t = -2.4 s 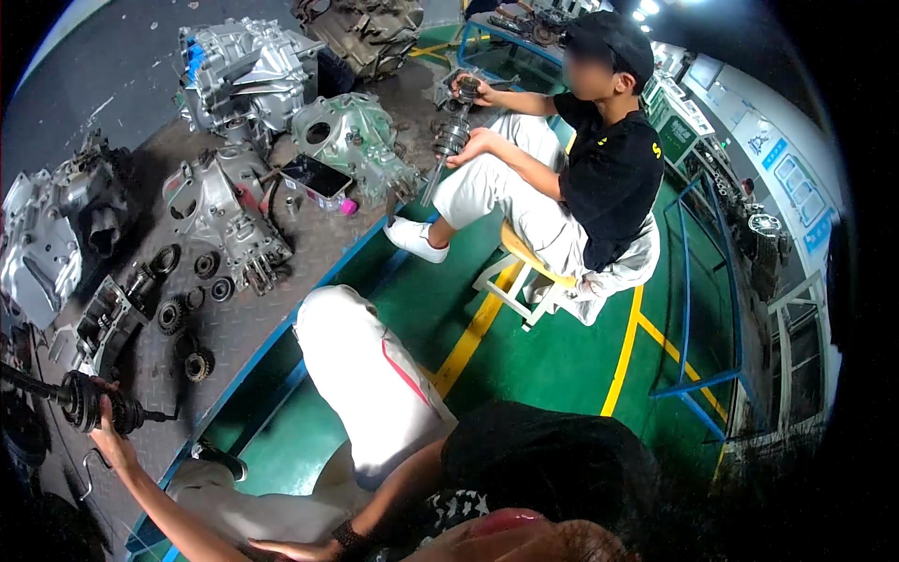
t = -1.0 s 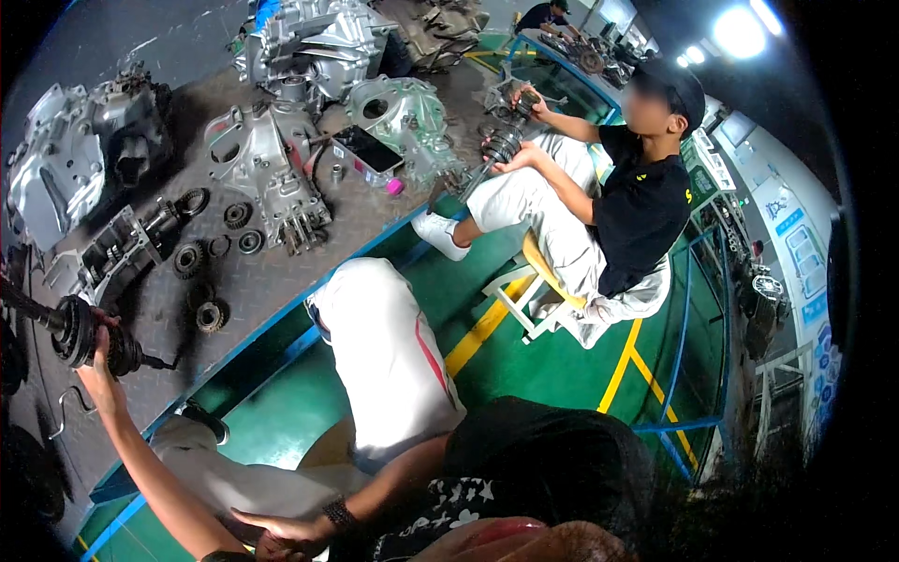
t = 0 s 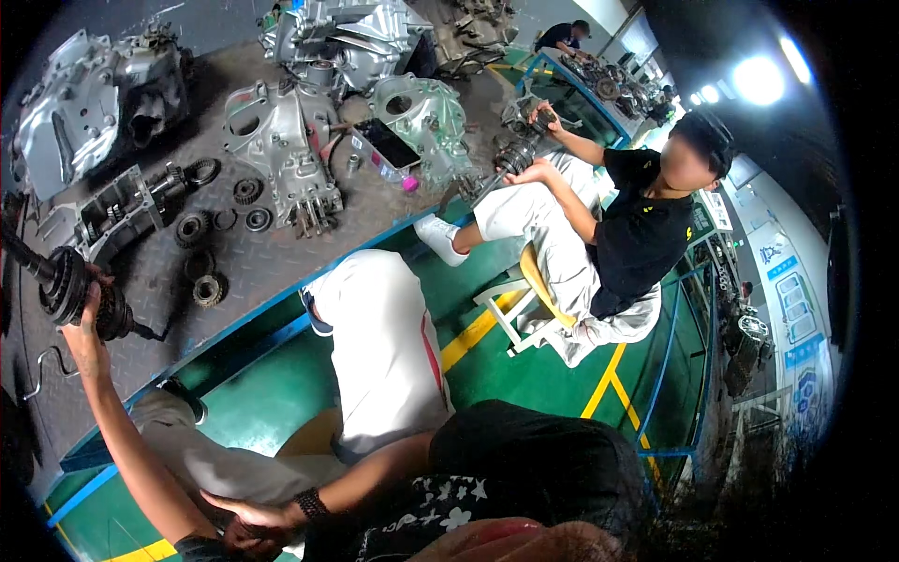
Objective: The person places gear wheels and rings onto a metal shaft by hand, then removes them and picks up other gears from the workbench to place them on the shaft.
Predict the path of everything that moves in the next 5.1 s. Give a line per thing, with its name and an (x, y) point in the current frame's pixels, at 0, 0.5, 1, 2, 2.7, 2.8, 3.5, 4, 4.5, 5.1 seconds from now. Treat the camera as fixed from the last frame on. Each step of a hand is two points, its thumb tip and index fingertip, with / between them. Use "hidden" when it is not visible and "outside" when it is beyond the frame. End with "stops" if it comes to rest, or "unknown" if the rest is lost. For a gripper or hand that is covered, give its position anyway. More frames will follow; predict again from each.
long splined metal gear shaft: (73, 292) (72, 292) (74, 292) (74, 287) (60, 283) (62, 280) (65, 290) (64, 287) (54, 304) (67, 256)
large dark synchronizer hub gear: (65, 285) (64, 287) (66, 287) (68, 282) (68, 290) (69, 287) (62, 288) (61, 287) (52, 302) (73, 277)
left hand: (94, 288)/(89, 274) (95, 290)/(88, 272) (90, 291)/(87, 277) (96, 290)/(91, 272) (98, 299)/(92, 269) (98, 297)/(91, 263) (82, 297)/(79, 275) (82, 298)/(80, 276) (76, 305)/(78, 288) (112, 286)/(91, 254)
right hand: (215, 491)/(254, 527) (212, 490)/(250, 525) (209, 492)/(247, 526) (202, 503)/(240, 534) (213, 498)/(260, 536) (209, 498)/(256, 538) (201, 484)/(233, 521) (200, 490)/(228, 519) (199, 501)/(224, 520) (72, 332)/(60, 214)

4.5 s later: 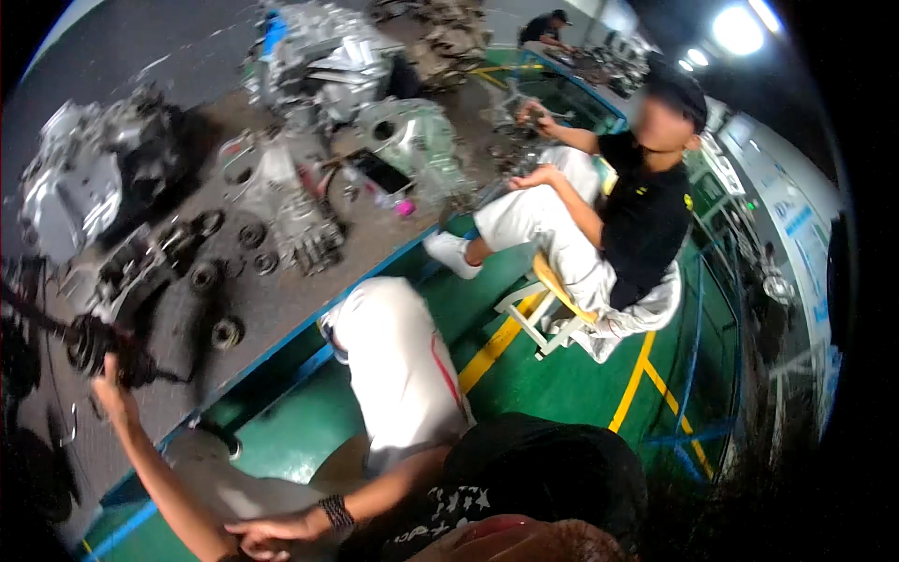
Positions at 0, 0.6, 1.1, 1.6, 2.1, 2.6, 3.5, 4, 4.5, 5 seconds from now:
long splined metal gear shaft: (90, 344) (100, 303) (117, 311) (112, 285) (111, 284) (131, 319) (116, 323) stops
large dark synchronizer hub gear: (87, 343) (107, 322) (70, 292) (104, 313) (112, 317) (85, 301) (29, 255) (28, 257) (19, 266) (20, 263)
left hand: (112, 345)/(112, 330) (144, 329)/(122, 301) (148, 321)/(135, 305) (155, 326)/(138, 302) (155, 321)/(133, 296) (153, 323)/(131, 304) (136, 320)/(124, 305) (136, 320)/(122, 306) (134, 323)/(120, 310) (144, 331)/(124, 310)
right hand: (230, 520)/(254, 538) (109, 370)/(90, 268) (75, 346)/(67, 281) (113, 356)/(90, 298) (120, 363)/(94, 284) (91, 346)/(76, 300) (43, 321)/(39, 224) (41, 311)/(37, 223) (36, 335)/(29, 242) (34, 328)/(30, 257)

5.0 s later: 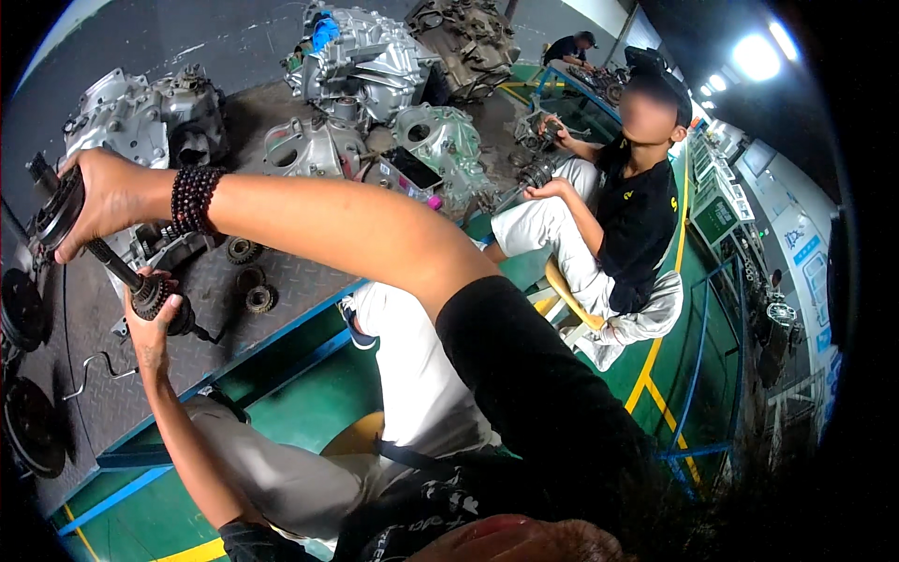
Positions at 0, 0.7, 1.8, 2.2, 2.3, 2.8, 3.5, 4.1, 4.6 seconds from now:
long splined metal gear shaft: (142, 288) (148, 287) (164, 262) (163, 259) (164, 261) (160, 270) (164, 274) (151, 281) (135, 289)
large dark synchronizer hub gear: (59, 208) (67, 201) (36, 157) (25, 137) (28, 118) (125, 106) (272, 221) (280, 218) (298, 188)
dark helical gear wheel: (152, 295) (159, 296) (174, 283) (175, 284) (175, 284) (171, 290) (173, 289) (164, 293) (149, 301)
left hand: (173, 293)/(152, 273) (186, 300)/(180, 290) (200, 292)/(187, 280) (202, 294)/(188, 283) (202, 295)/(188, 283) (196, 297)/(186, 285) (200, 296)/(189, 286) (190, 299)/(181, 288) (176, 299)/(170, 287)
right hand: (67, 270)/(69, 206) (70, 271)/(70, 185) (23, 197)/(29, 167) (24, 156)/(31, 133) (28, 131)/(34, 120) (128, 123)/(128, 107) (273, 236)/(274, 225) (278, 241)/(283, 205) (284, 209)/(297, 179)

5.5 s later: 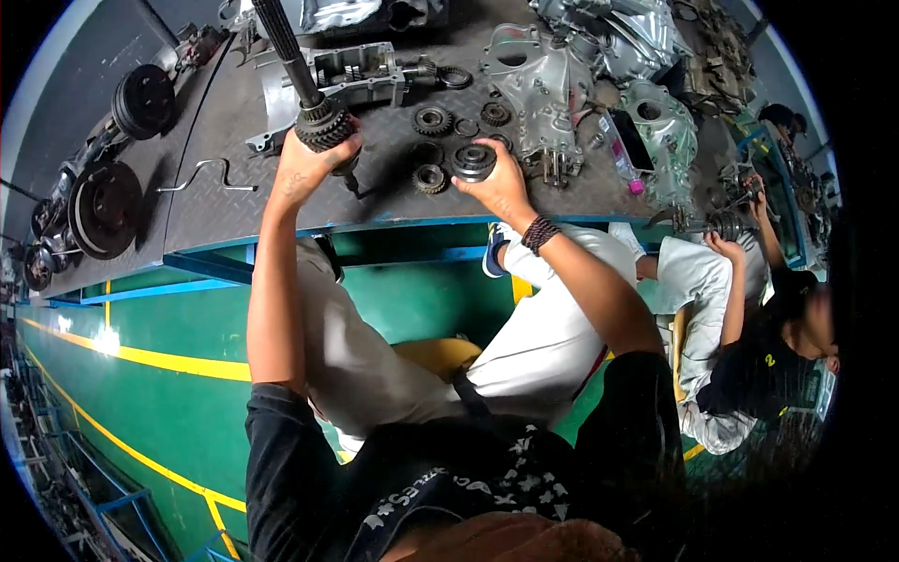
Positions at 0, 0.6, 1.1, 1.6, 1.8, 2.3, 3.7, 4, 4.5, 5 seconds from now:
long splined metal gear shaft: (315, 107) (311, 109) (315, 104) (326, 87) (320, 90) (330, 123) (323, 118) (320, 117) (317, 111) (298, 113)
dark helical gear wheel: (324, 126) (319, 129) (322, 128) (321, 112) (317, 118) (293, 79) (409, 114) (386, 141) (460, 107) (558, 75)
left hand: (354, 142)/(350, 129) (352, 144)/(350, 132) (356, 160)/(343, 111) (360, 158)/(347, 125) (357, 159)/(345, 126) (364, 153)/(343, 122) (363, 149)/(341, 127) (361, 147)/(341, 128) (359, 135)/(344, 123) (334, 129)/(331, 123)
right hand: (454, 179)/(476, 140) (465, 199)/(496, 146) (306, 160)/(316, 94) (297, 142)/(291, 100) (303, 154)/(292, 102) (273, 118)/(260, 77) (406, 135)/(393, 109) (388, 160)/(374, 131) (471, 74)/(432, 93) (567, 64)/(533, 52)

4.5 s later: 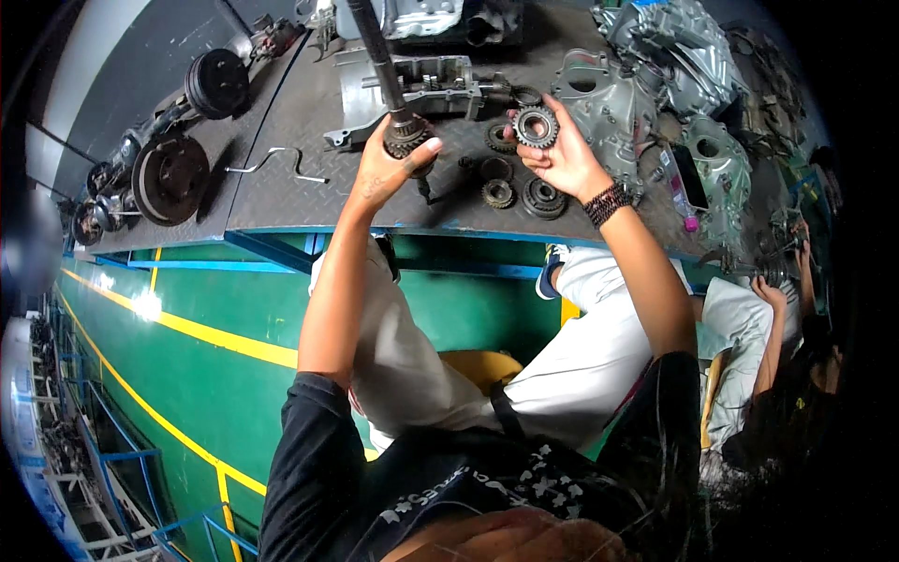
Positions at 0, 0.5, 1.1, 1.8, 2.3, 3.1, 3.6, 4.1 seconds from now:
long splined metal gear shaft: (400, 115) (381, 114) (382, 121) (366, 121) (366, 122) (396, 119) stops
dark helical gear wheel: (535, 128) (628, 107) (660, 108) (667, 103) (657, 95) (544, 187) stops
left hand: (439, 144)/(425, 130) (415, 134)/(412, 129) (414, 139)/(412, 132) (395, 136)/(392, 129) (393, 136)/(392, 128) (428, 136)/(417, 127) stops
right hand: (548, 97)/(510, 112) (637, 97)/(606, 81) (636, 92)/(678, 96) (650, 88)/(687, 90) (635, 84)/(663, 80) (542, 211)/(533, 171) (541, 139)/(543, 121) (545, 205)/(529, 171)

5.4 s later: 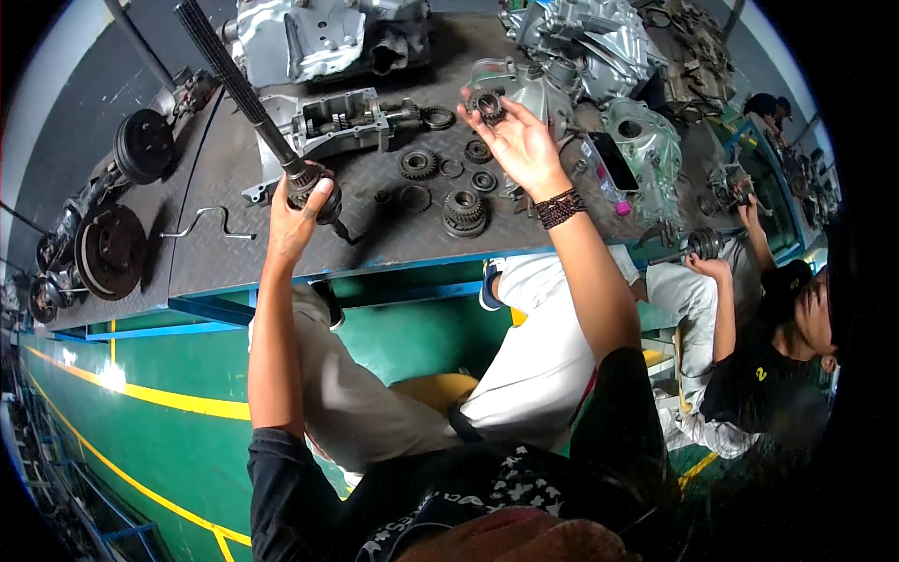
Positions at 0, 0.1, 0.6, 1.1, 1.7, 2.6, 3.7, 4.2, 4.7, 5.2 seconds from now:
dark helical gear wheel: (464, 205) (464, 205) (464, 205) (464, 205) (458, 207) (460, 203) (442, 183) stops
small brass-tinted gear wheel: (487, 107) (486, 105) (471, 122) (435, 177) (397, 237) stops
steel synchronizer sleeve ring: hidden hidden hidden hidden hidden hidden (461, 177) (490, 207) (492, 211) (494, 215)
right hand: (504, 97)/(473, 94) (506, 95)/(475, 92) (476, 114)/(455, 108) (398, 244)/(388, 223) (463, 225)/(450, 187) (472, 215)/(462, 178) (462, 202)/(449, 169) (495, 232)/(489, 186) (453, 233)/(436, 189) (442, 177)/(450, 143)

